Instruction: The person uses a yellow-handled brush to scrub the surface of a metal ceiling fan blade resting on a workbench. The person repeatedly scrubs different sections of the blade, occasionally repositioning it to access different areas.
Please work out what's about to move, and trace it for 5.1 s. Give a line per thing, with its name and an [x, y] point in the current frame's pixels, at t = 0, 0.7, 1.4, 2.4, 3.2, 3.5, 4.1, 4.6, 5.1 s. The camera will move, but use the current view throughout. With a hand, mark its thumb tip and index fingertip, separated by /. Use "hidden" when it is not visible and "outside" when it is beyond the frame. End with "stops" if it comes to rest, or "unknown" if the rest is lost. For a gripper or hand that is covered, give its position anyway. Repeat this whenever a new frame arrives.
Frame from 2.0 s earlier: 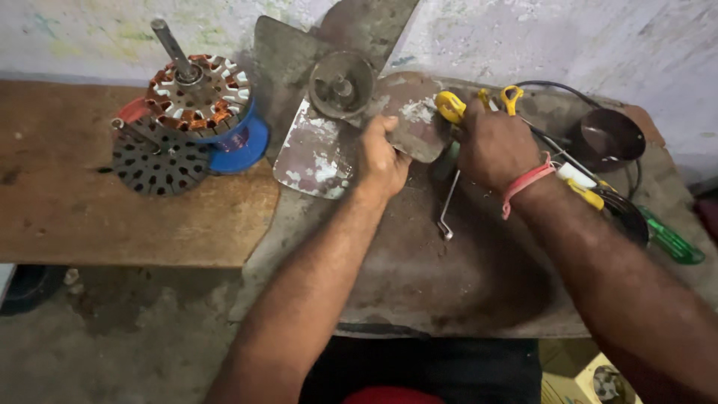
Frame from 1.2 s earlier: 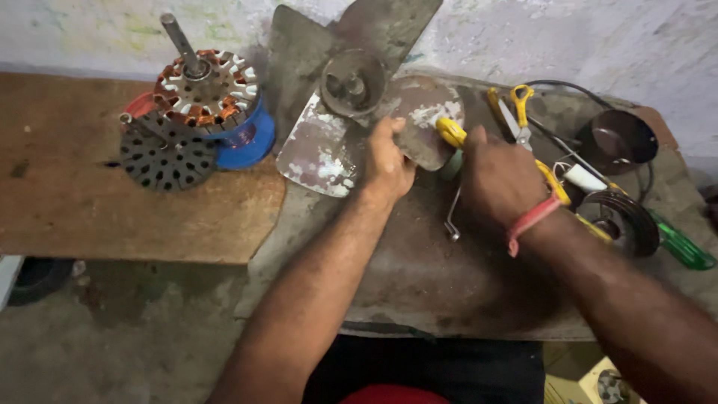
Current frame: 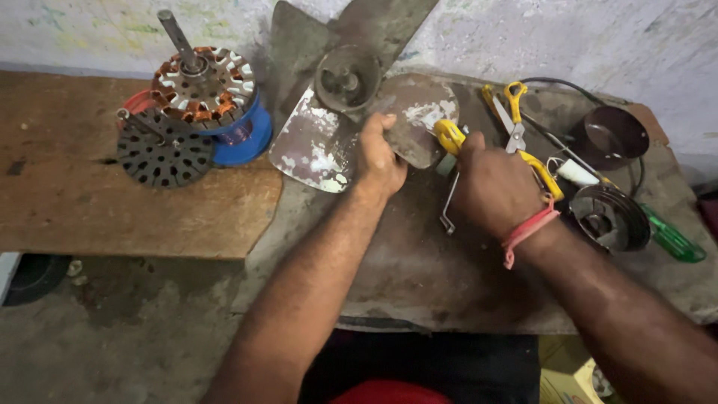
large yellow-handled scissors: [505, 187] [492, 203] [504, 194] [525, 179] [500, 211] [504, 226] [506, 230] [495, 244] [536, 207]
left hand: [385, 117]/[397, 110] [386, 117]/[397, 111] [387, 115]/[399, 108] [389, 109]/[404, 101] [509, 139]/[491, 135] [520, 101]/[507, 102] [540, 147]/[521, 149] [510, 85]/[492, 93] [539, 236]/[546, 150]
right hand: [467, 163]/[476, 155] [459, 176]/[468, 165] [460, 178]/[467, 156] [489, 161]/[495, 148] [510, 160]/[493, 147] [516, 175]/[508, 161] [525, 183]/[515, 170] [510, 203]/[508, 187] [559, 151]/[546, 145]

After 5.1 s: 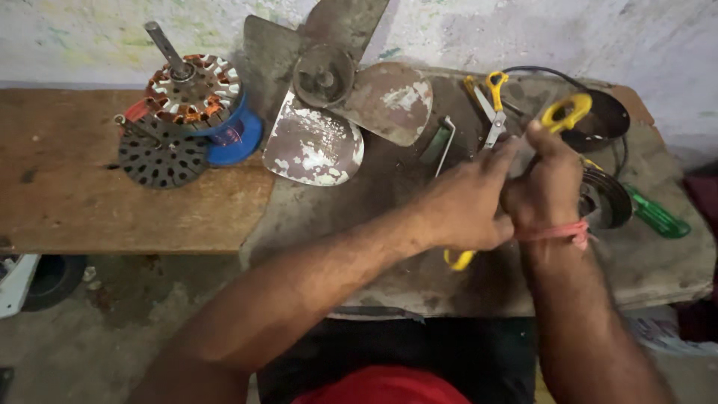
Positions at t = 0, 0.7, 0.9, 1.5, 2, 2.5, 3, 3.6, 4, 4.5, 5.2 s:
large yellow-handled scissors: [507, 185] [328, 183] [321, 181] [332, 184] [333, 162] [336, 166] [341, 170] [359, 202] [352, 193] [359, 199] [336, 170]
left hand: [509, 211]/[509, 129] [350, 144]/[350, 163] [344, 146]/[330, 151] [368, 143]/[355, 154] [369, 131]/[344, 150] [372, 130]/[348, 146] [378, 140]/[356, 144] [396, 165]/[374, 169] [388, 154]/[366, 164] [399, 173]/[374, 174] [372, 133]/[347, 137]
right hand: [528, 131]/[516, 127] [417, 101]/[405, 96] [409, 114]/[396, 103] [406, 120]/[397, 115] [407, 121]/[397, 117] [407, 119]/[397, 115] [408, 118]/[399, 113] [414, 106]/[403, 116] [413, 108]/[404, 117] [413, 109]/[403, 115] [409, 113]/[400, 121]

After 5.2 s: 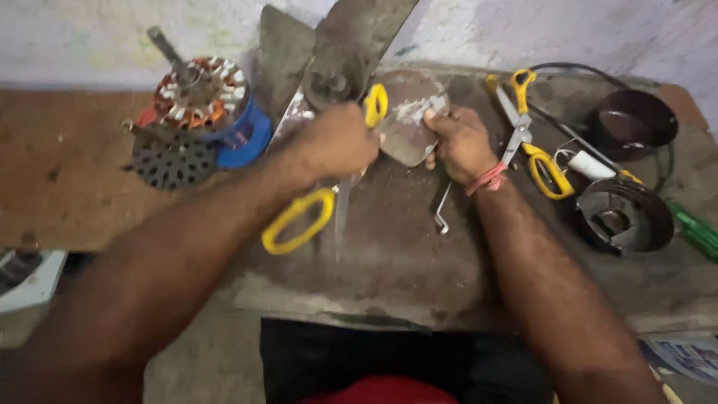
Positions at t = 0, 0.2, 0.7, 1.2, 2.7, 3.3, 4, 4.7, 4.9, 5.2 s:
dirty four-blade metal fan: [334, 80] [331, 75] [333, 75] [332, 76] [335, 78] [347, 82] [344, 83] [347, 86] stops
large yellow-handled scissors: [343, 174] [367, 225] [330, 164] [338, 173] [492, 129] [443, 144] [420, 150] [408, 200] [411, 162] [412, 184]
left hand: [382, 135]/[356, 139] [416, 206]/[394, 200] [371, 127]/[347, 138] [376, 142]/[355, 146] [345, 74]/[313, 47] [358, 61]/[349, 34] [310, 139]/[320, 134] [309, 138]/[322, 132] [311, 140]/[322, 134] [309, 145]/[321, 138]
right hand: [425, 112]/[415, 120] [426, 109]/[416, 120] [428, 108]/[417, 115] [425, 109]/[414, 117] [439, 145]/[429, 130] [384, 150]/[397, 132] [367, 136]/[375, 126] [365, 187]/[360, 178] [367, 156]/[364, 144] [371, 170]/[366, 157]

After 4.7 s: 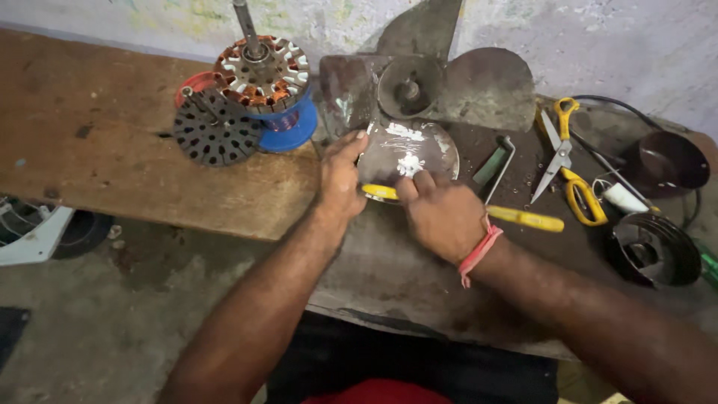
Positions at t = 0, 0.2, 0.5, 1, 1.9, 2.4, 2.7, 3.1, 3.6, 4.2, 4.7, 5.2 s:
dirty four-blade metal fan: [409, 89] [412, 90] [408, 93] [410, 90] [417, 94] [421, 103] stops
large yellow-handled scissors: [457, 208] [464, 172] [462, 193] [458, 173] [457, 188] [473, 187] [477, 234] [479, 222] [481, 201] [475, 192] [472, 205] [471, 203]
left hand: [362, 133]/[376, 130] [362, 136]/[374, 132] [360, 140]/[373, 136] [365, 137]/[372, 134] [364, 134]/[382, 135] [369, 140]/[389, 145] [378, 139]/[391, 149] [378, 137]/[392, 144] stops
right hand: [414, 190]/[411, 180] [421, 159]/[420, 147] [422, 174]/[419, 161] [423, 162]/[423, 149] [422, 167]/[423, 151] [438, 171]/[439, 159] [435, 216]/[434, 202] [436, 203]/[433, 188] [439, 186]/[437, 170] [439, 179]/[436, 166] [432, 186]/[429, 173] [430, 185]/[428, 175]

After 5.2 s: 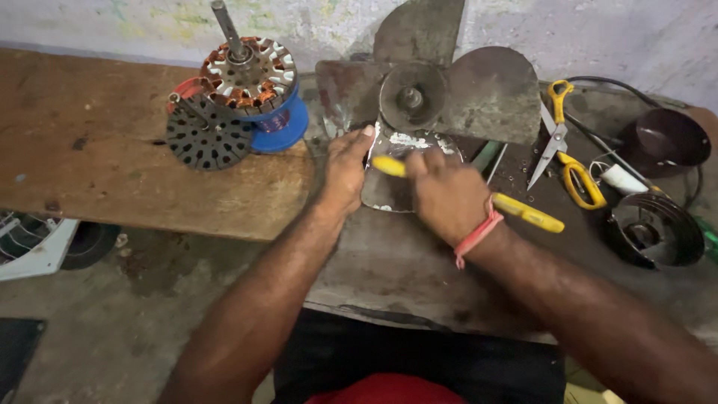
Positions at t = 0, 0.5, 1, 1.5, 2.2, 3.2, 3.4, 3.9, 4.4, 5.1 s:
large yellow-handled scissors: [463, 194] [465, 190] [464, 204] [479, 197] [484, 196] [469, 194] [470, 193] [475, 189] [469, 201] [473, 196]
right hand: [420, 179]/[418, 168] [418, 176]/[418, 166] [415, 190]/[412, 176] [431, 184]/[429, 172] [435, 184]/[434, 167] [439, 176]/[441, 163] [440, 175]/[441, 163] [446, 173]/[447, 159] [441, 182]/[444, 165] [437, 179]/[440, 167]

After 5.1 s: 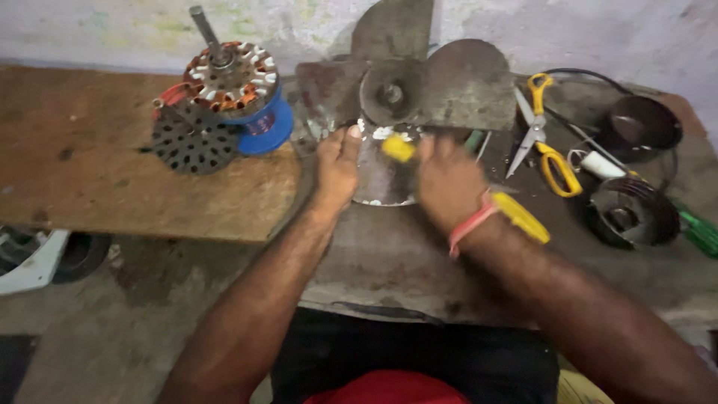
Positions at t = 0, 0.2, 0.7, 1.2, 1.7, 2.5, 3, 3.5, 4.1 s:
large yellow-handled scissors: [460, 184] [440, 193] [450, 184] [478, 196] [469, 201] [467, 175] [464, 196] [459, 199] [464, 164]
right hand: [424, 169]/[426, 158] [415, 173]/[417, 162] [415, 171]/[416, 155] [428, 179]/[430, 165] [415, 205]/[420, 184] [412, 174]/[417, 162] [412, 207]/[409, 194] [409, 196]/[408, 184] [416, 175]/[419, 165]

